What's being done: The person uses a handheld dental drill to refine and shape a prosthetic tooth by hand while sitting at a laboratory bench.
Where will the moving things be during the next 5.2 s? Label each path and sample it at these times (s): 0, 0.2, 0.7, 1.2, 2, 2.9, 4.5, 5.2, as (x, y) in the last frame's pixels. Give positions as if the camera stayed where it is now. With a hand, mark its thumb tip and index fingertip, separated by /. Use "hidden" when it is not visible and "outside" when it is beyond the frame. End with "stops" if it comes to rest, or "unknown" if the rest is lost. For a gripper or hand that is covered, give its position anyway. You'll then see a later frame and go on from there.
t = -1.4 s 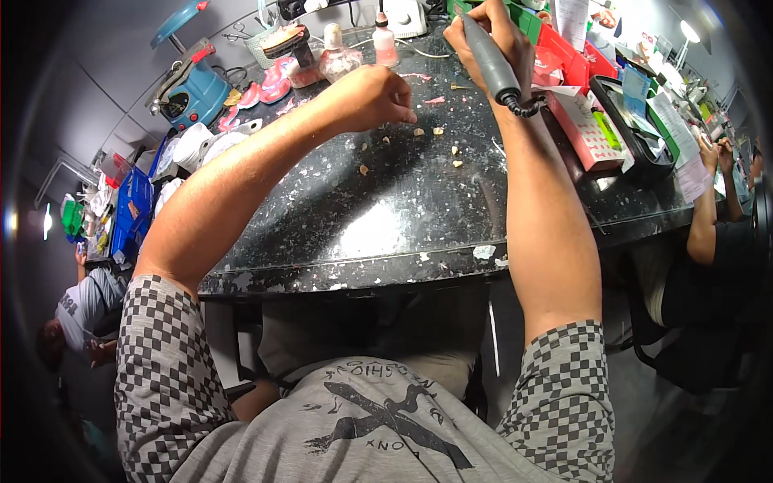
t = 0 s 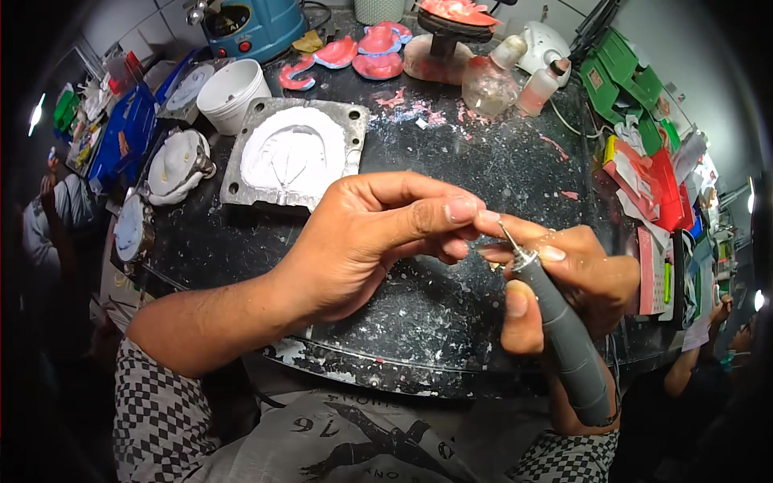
gray handheld dental drill: (563, 334) (562, 325) (560, 333) (557, 321) (553, 318) (554, 316) (559, 317) (564, 315)
left hand: (449, 199)/(466, 201) (450, 200)/(472, 187) (446, 197)/(470, 181) (440, 194)/(464, 188) (442, 207)/(463, 194) (438, 213)/(458, 194) (442, 213)/(459, 195) (442, 210)/(464, 193)
right hand: (497, 284)/(536, 239) (502, 273)/(531, 227) (485, 285)/(538, 241) (501, 257)/(530, 232) (495, 253)/(523, 231) (480, 252)/(514, 230) (489, 245)/(518, 232) (497, 246)/(526, 224)

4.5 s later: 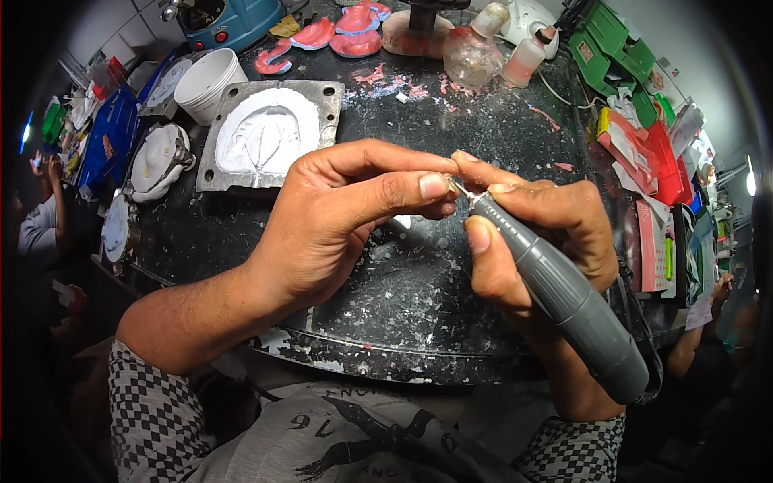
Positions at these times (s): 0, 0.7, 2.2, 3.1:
gray handheld dental drill: (559, 296) (565, 293) (674, 191) (647, 173)
left hand: (422, 185)/(440, 165) (421, 181)/(446, 162) (509, 199)/(509, 184) (483, 145)/(494, 79)
right hand: (476, 218)/(508, 201) (486, 219)/(516, 192) (663, 109)/(669, 123) (623, 108)/(633, 105)

